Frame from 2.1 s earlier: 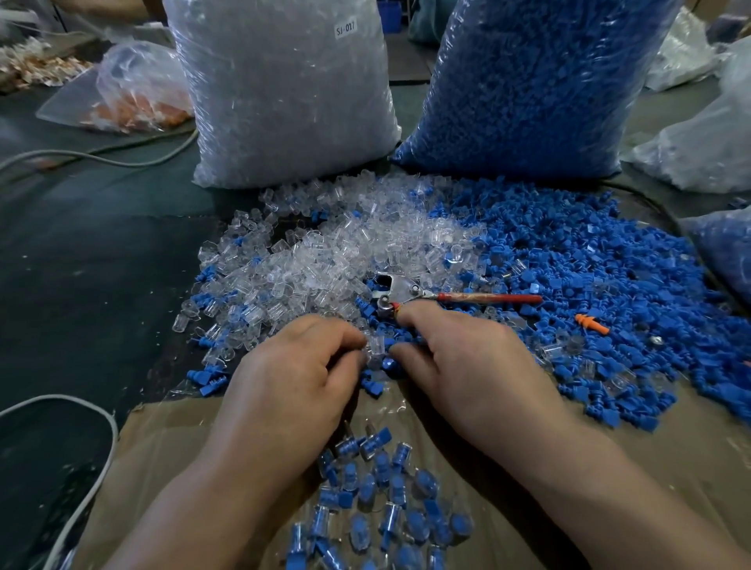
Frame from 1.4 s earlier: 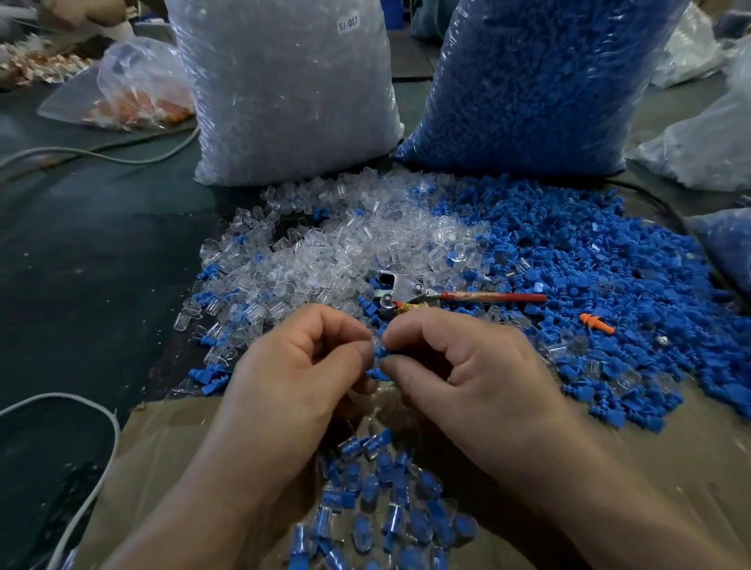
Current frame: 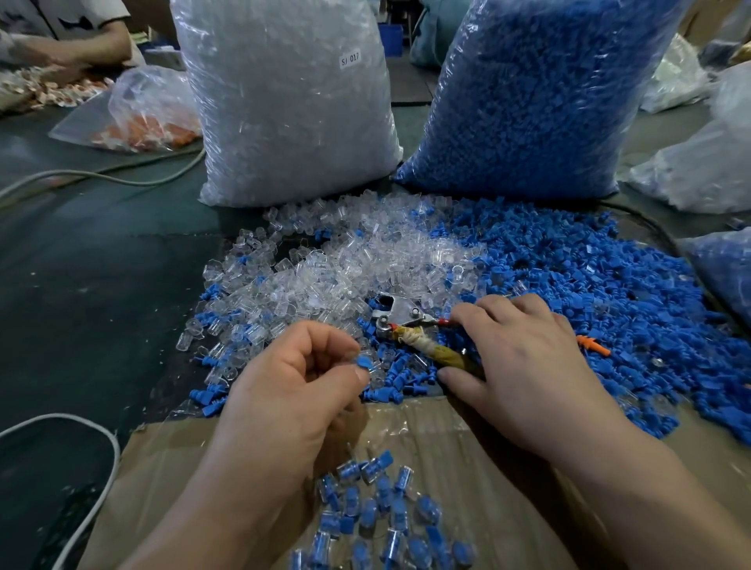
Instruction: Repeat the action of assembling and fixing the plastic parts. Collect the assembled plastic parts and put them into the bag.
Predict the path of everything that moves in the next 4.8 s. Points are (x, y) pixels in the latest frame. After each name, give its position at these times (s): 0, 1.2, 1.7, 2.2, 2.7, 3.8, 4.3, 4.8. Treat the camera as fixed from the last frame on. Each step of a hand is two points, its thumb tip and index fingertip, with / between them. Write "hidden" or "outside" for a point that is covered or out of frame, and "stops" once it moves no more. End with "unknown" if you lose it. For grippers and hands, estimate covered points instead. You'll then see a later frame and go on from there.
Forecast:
pliers with red and yellow-taped handles: (432, 334) (426, 354) (433, 351) (429, 338) (453, 350) stops
bunch of assembled blue and clear plastic parts: (379, 519) (379, 519) (379, 519) (379, 519) (379, 519) outside (366, 503) (356, 506)
small blue plastic insert: (364, 362) (343, 341) (340, 341) (358, 354) (379, 368) hidden hidden hidden
small clear plastic cap: (359, 365) (348, 341) (357, 350) (366, 360) (376, 370) hidden hidden hidden
left hand: (369, 379)/(362, 357) (341, 359)/(339, 333) (341, 358)/(335, 337) (369, 371)/(377, 357) (368, 362)/(374, 389) outside/(384, 421) (393, 499)/(386, 385) (365, 536)/(382, 408)
right hand: (430, 365)/(443, 307) (434, 395)/(415, 331) (425, 387)/(428, 334) (406, 362)/(414, 331) (383, 367)/(394, 387) outside/(339, 456) outside/(346, 410) (350, 534)/(346, 462)

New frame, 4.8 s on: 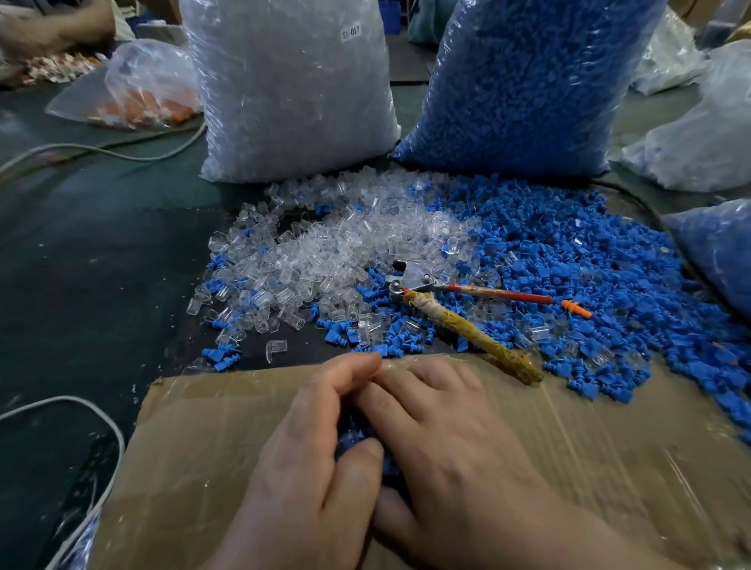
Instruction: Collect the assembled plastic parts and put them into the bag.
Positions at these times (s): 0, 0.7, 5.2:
bunch of assembled blue and clear plastic parts: (361, 441) (386, 442) hidden
left hand: (371, 457)/(386, 352) (416, 430)/(400, 365) unknown
right hand: (357, 462)/(352, 407) (383, 437)/(374, 407) unknown

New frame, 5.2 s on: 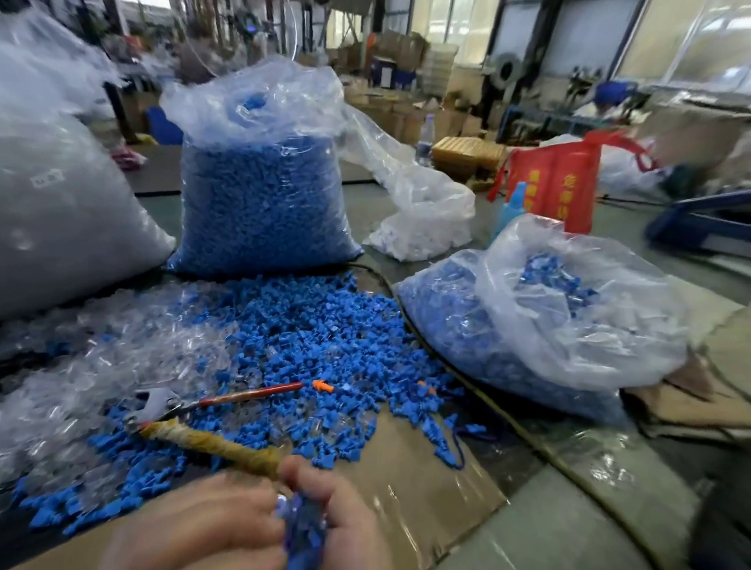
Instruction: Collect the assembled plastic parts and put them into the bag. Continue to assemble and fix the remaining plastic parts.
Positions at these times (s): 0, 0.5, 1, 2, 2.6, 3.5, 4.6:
open plastic bag of assembled parts: (542, 320) (477, 320) (352, 319) stops
small blue plastic insert: hidden hidden hidden hidden hidden (104, 451) (90, 464)
small clear plastic cap: hidden hidden hidden hidden (45, 466) (78, 459) (86, 467)

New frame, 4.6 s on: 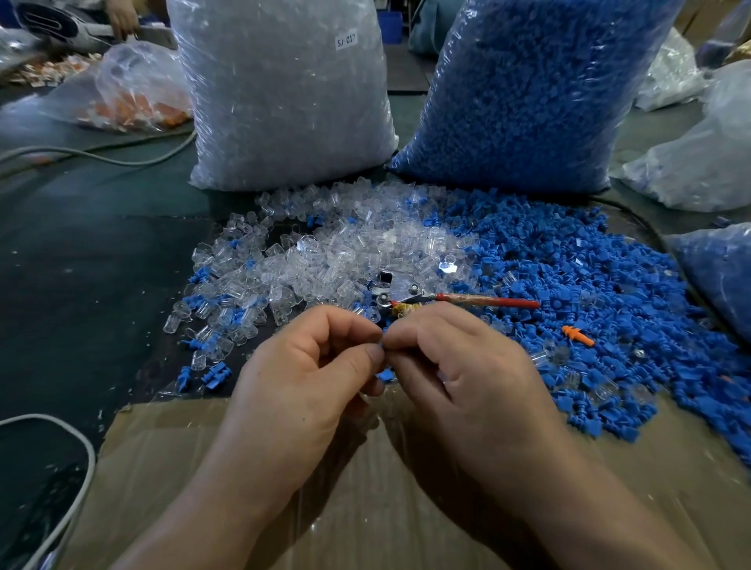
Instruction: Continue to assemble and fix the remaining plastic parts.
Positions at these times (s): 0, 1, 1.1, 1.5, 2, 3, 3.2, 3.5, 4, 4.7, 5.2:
pliers with red and yellow-taped handles: (431, 302) (438, 296) (446, 268) (410, 334) (418, 336) (443, 312) stops
small blue plastic insert: (384, 342) (356, 338) (352, 333) (329, 319) (337, 315) (377, 334) (386, 338) (383, 388) (378, 480) stops
small clear plastic cap: (380, 343) hidden hidden hidden (343, 316) (376, 336) (383, 340) hidden hidden hidden hidden
small clear plastic cap: hidden hidden hidden hidden hidden hidden hidden hidden hidden (357, 335) (380, 335)
left hand: (379, 351)/(387, 340) (352, 352)/(356, 334) (349, 347)/(350, 328) (335, 328)/(334, 308) (332, 333)/(335, 312) (378, 353)/(386, 332) (377, 323)/(383, 334) (410, 353)/(393, 365) (372, 414)/(338, 369) (356, 348)/(360, 331) (384, 335)/(370, 324)
right hand: (388, 350)/(378, 341) (443, 328)/(453, 279) (456, 318)/(459, 257) (436, 379)/(408, 309) (442, 382)/(411, 320) (383, 358)/(395, 351) (401, 360)/(400, 344) (395, 363)/(417, 396) (343, 394)/(381, 355) (386, 328)/(395, 356) (383, 331)/(383, 354)

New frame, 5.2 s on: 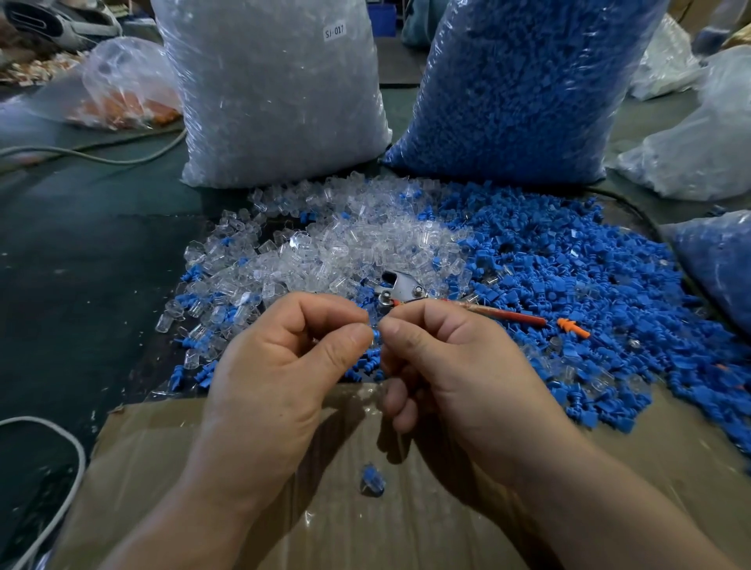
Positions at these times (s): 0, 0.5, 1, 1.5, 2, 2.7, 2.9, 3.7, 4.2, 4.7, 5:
pliers with red and yellow-taped handles: (433, 303) (433, 303) (433, 303) (433, 303) (437, 316) (423, 324) (416, 329) (412, 336) stops
small blue plastic insert: (379, 333) (379, 336) (380, 340) (375, 332) (360, 338) (333, 315) (330, 311) (331, 311) (325, 301) stops
left hand: (376, 331)/(362, 320) (385, 340)/(380, 324) (372, 349)/(382, 334) (371, 340)/(377, 331) (356, 348)/(359, 340) (324, 327)/(329, 318) (323, 325)/(326, 317) (326, 332)/(334, 315) (316, 313)/(320, 306) (338, 322)/(327, 310) (318, 323)/(322, 310)
right hand: (376, 326)/(376, 350) (382, 332)/(361, 340) (388, 324)/(381, 335) (382, 342)/(369, 338) (428, 350)/(452, 289) (442, 358)/(422, 304) (438, 366)/(411, 306) (417, 372)/(402, 331) (415, 367)/(402, 329) (409, 371)/(398, 321) (410, 376)/(406, 346)

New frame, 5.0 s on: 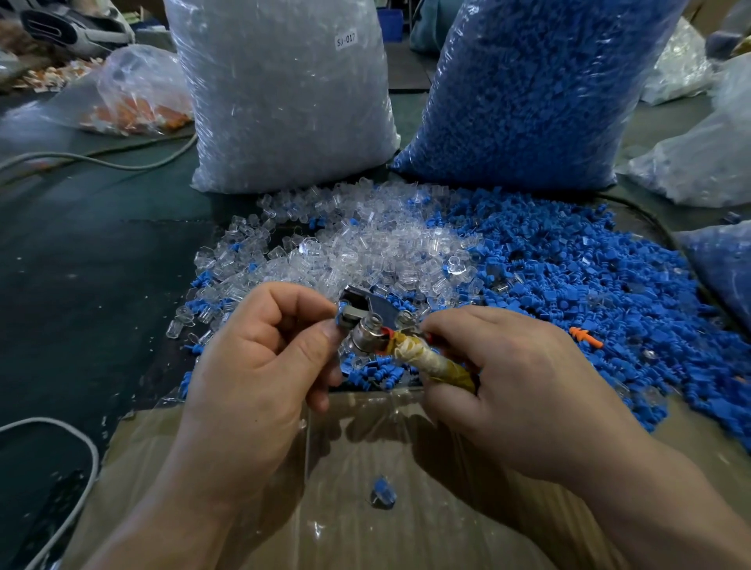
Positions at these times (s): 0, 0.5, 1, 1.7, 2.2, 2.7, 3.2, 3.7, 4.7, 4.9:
pliers with red and yellow-taped handles: (426, 349) (447, 321) (454, 315) stops
small blue plastic insert: (341, 313) (367, 329) (390, 344) (371, 455) (393, 455) stops
small blue plastic insert: hidden hidden hidden hidden hidden hidden (426, 321) (392, 345) (374, 344) (374, 340)
small clear plastic cap: hidden hidden hidden hidden hidden (365, 346) (348, 328) (380, 339) (369, 347) (369, 343)
left hand: (333, 331)/(337, 319) (363, 359)/(372, 350) (374, 329)/(380, 350) (366, 439)/(362, 426) (380, 379)/(379, 319) (371, 351)/(368, 325) (341, 333)/(345, 323) (381, 344)/(376, 329) (371, 353)/(373, 334) (369, 350)/(372, 333)
right hand: (425, 387)/(419, 355) (428, 349)/(452, 303) (399, 357)/(410, 370) (380, 391)/(409, 376) (376, 369)/(382, 365) (402, 343)/(383, 320) (425, 326)/(398, 297) (396, 350)/(385, 340) (435, 348)/(450, 262) (444, 340)/(465, 288)

